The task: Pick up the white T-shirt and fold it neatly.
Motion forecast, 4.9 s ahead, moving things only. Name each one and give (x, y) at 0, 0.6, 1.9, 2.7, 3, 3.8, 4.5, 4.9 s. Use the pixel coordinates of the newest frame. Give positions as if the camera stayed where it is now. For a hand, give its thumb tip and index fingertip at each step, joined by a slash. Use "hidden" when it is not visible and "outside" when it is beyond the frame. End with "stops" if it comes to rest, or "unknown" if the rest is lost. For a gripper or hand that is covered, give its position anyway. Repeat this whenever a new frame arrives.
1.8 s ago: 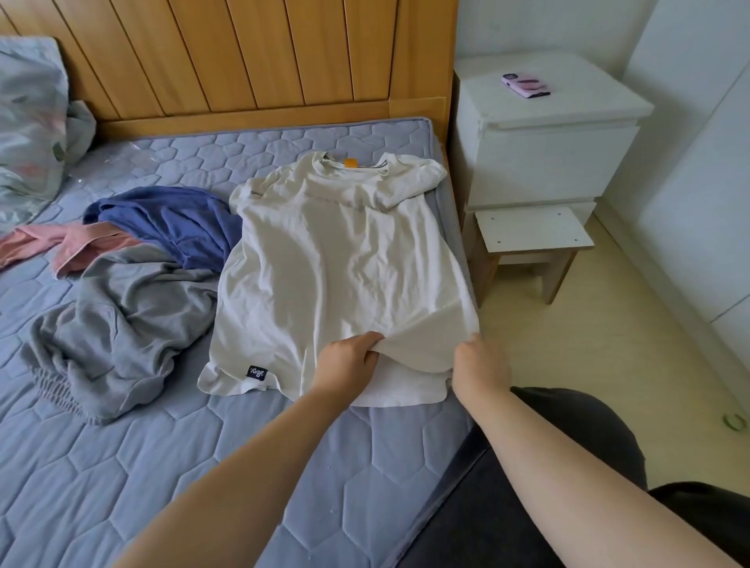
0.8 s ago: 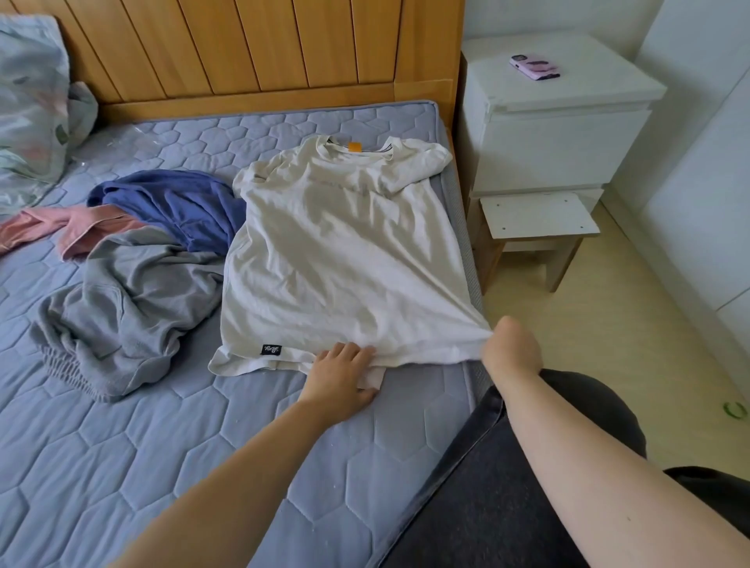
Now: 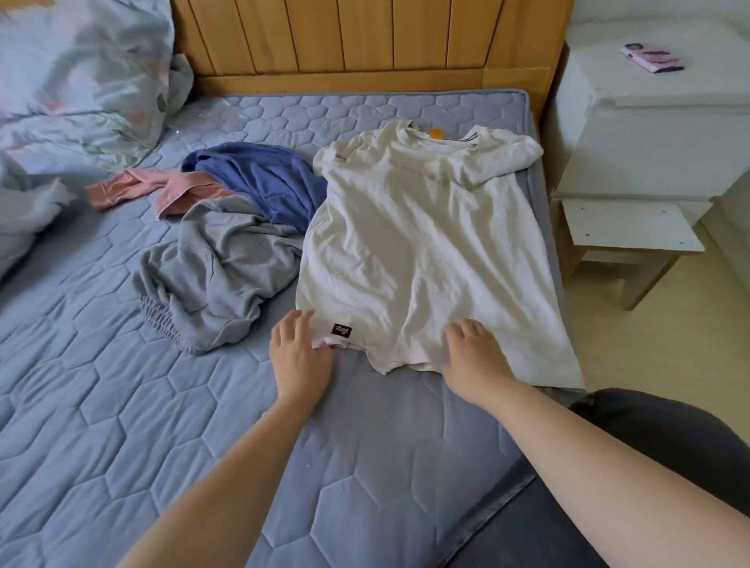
white T-shirt: (424, 244) (413, 240) (411, 248) (411, 246) (412, 243) (404, 264) (400, 256) (402, 249)
left hand: (319, 349)/(312, 318) (237, 356)/(245, 345) (435, 387)/(444, 335) (482, 364)/(491, 348) (454, 312)/(462, 286) (423, 249)/(414, 227) (466, 221)/(462, 196) (470, 220)/(474, 193)
right hand: (451, 358)/(446, 337) (411, 353)/(393, 344) (522, 370)/(502, 342) (548, 346)/(552, 308) (549, 317)/(562, 286) (452, 243)/(444, 222) (495, 186)/(502, 198) (553, 139)/(557, 147)

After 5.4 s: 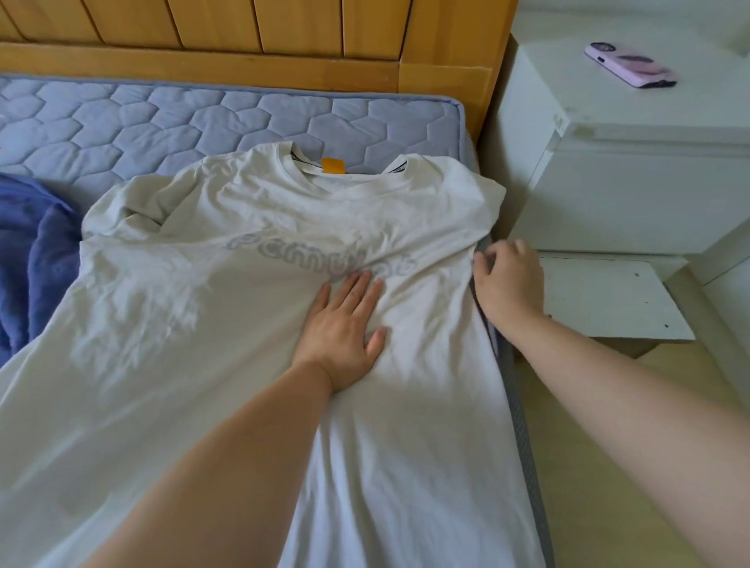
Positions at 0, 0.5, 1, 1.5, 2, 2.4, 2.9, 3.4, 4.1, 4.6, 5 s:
white T-shirt: (264, 381) (278, 376) (251, 392) (256, 374) (287, 347) (286, 350) (290, 325) (297, 324) (302, 335) (278, 364) (282, 381)
left hand: (383, 325)/(378, 276) (380, 327)/(377, 278) (427, 347)/(402, 310) (489, 314)/(463, 308) (489, 293)/(483, 307) (449, 254)/(446, 242) (444, 229)/(410, 229) (459, 248)/(429, 245) (473, 276)/(457, 264) (497, 308)/(455, 289) (525, 326)/(516, 318)
right hand: (481, 247)/(487, 258) (449, 292)/(470, 305) (451, 307)/(463, 317) (476, 235)/(454, 206) (461, 160)/(430, 164) (421, 172)/(409, 185) (423, 173)/(437, 181) (578, 206)/(575, 208) (572, 225)/(568, 223) (444, 205)/(452, 203) (480, 195)/(474, 191)

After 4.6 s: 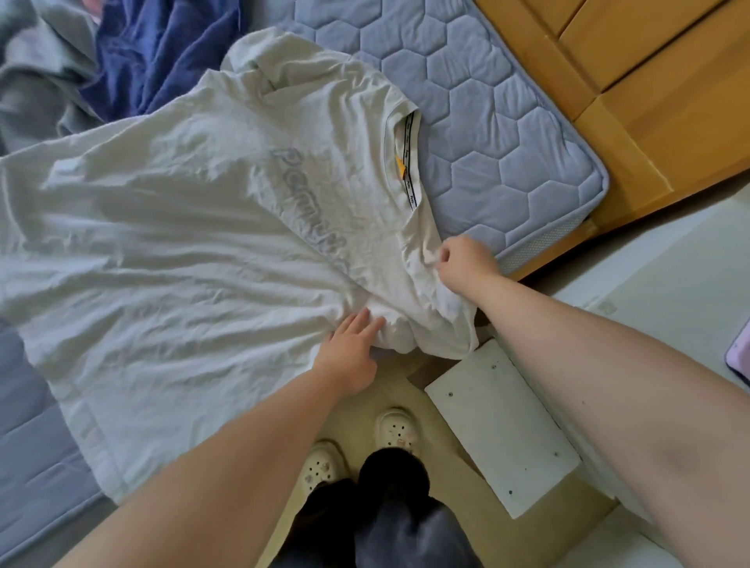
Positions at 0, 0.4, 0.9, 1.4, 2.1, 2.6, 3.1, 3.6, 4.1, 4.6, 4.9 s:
white T-shirt: (217, 246) (235, 250) (242, 255) (240, 264) (248, 276) (251, 278) (241, 269) (233, 262) (212, 246) (221, 245) (221, 245)
left hand: (376, 348)/(380, 311) (375, 374)/(387, 366) (412, 340)/(414, 331) (422, 351)/(436, 337) (511, 344)/(483, 327) (488, 356)/(467, 343) (424, 434)/(437, 428) (394, 395)/(401, 413) (330, 294)/(309, 286) (326, 304)/(334, 333) (354, 318)/(349, 347)
right hand: (442, 257)/(445, 264) (491, 279)/(504, 269) (491, 295)/(480, 292) (518, 324)/(494, 330) (543, 350)/(521, 334) (584, 275)/(597, 285) (580, 362)/(556, 348) (535, 339)/(541, 357) (448, 234)/(462, 239) (476, 239)/(484, 257) (476, 233)/(481, 249)

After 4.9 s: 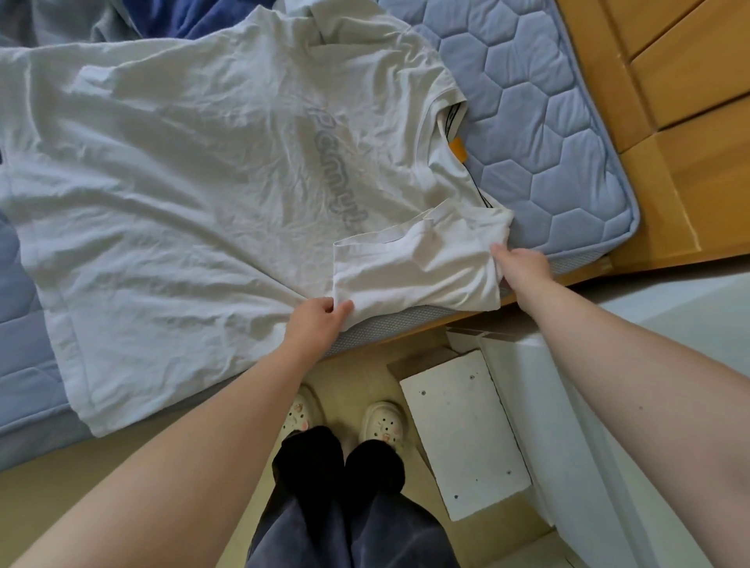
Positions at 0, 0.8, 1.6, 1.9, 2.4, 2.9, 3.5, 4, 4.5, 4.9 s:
white T-shirt: (234, 193) (241, 192) (236, 188) (232, 184) (241, 182) (233, 193) (240, 198) (219, 214) (203, 216) (198, 213)
left hand: (349, 298)/(337, 325) (330, 325)/(335, 327) (341, 240)/(335, 246) (334, 236)/(328, 231) (350, 323)/(326, 298) (311, 327)/(326, 323) (140, 389)/(127, 415) (68, 439)/(70, 428) (64, 433)/(48, 402) (155, 398)/(165, 350)
right hand: (491, 243)/(491, 260) (504, 269)/(501, 269) (446, 216)/(453, 213) (460, 174)/(453, 171) (471, 299)/(485, 288) (502, 277)/(505, 270) (293, 348)/(279, 329) (307, 370)/(293, 354) (257, 383)/(246, 372) (288, 356)/(275, 320)

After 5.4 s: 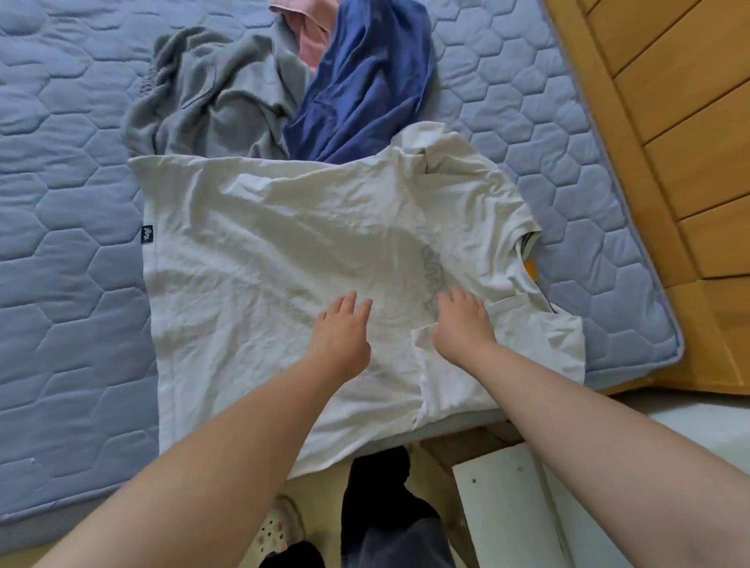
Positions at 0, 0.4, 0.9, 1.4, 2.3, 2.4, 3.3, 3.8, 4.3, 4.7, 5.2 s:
white T-shirt: (340, 293) (351, 292) (364, 287) (367, 288) (369, 269) (372, 260) (377, 277) (377, 280) (380, 258) (381, 257) (383, 265)
left hand: (360, 335)/(365, 291) (420, 307)/(393, 263) (398, 311)/(397, 271) (395, 189)/(381, 148) (388, 193)/(375, 173) (386, 164)/(377, 165) (411, 191)/(411, 200) (434, 194)/(425, 187) (385, 125)/(388, 124) (388, 98)/(388, 104) (409, 207)/(416, 201)
right hand: (438, 321)/(439, 293) (502, 222)/(535, 208) (532, 202)/(536, 187) (429, 140)/(440, 124) (469, 113)/(464, 101) (474, 122)/(468, 113) (485, 198)/(485, 202) (442, 212)/(455, 200) (520, 78)/(518, 88) (523, 86)/(518, 92) (514, 193)/(512, 199)

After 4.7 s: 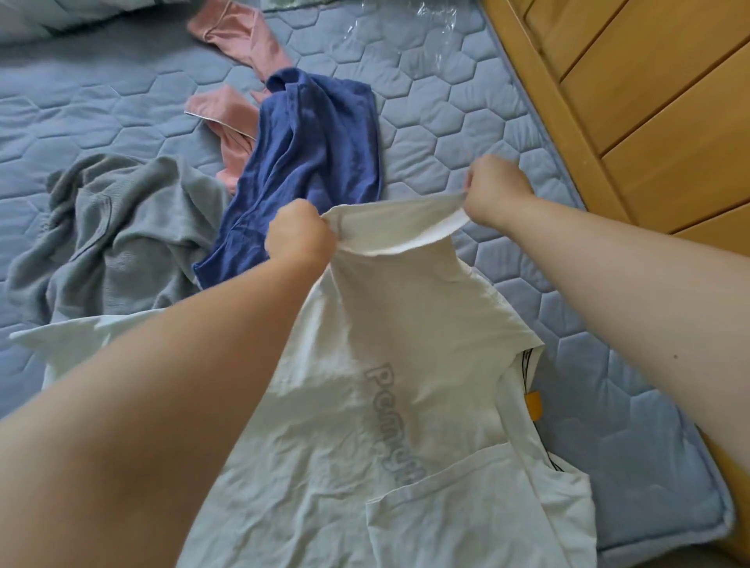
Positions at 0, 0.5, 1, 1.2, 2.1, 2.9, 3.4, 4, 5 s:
white T-shirt: (311, 439) (312, 454) (306, 448) (307, 450) (310, 452) (307, 450) (296, 453) (291, 466) (291, 461)
left hand: (311, 227)/(312, 235) (345, 365)/(360, 345) (318, 307)/(325, 296) (302, 304)/(310, 302) (352, 370)/(350, 368) (331, 324)/(344, 321) (329, 323)/(348, 307) (336, 330)/(343, 335) (218, 340)/(224, 311)
right hand: (478, 198)/(473, 205) (481, 326)/(479, 335) (447, 267)/(454, 281) (473, 264)/(473, 261) (460, 327)/(456, 329) (355, 355)/(361, 382) (349, 369)/(358, 379) (367, 382)/(374, 364) (343, 377)/(348, 364)

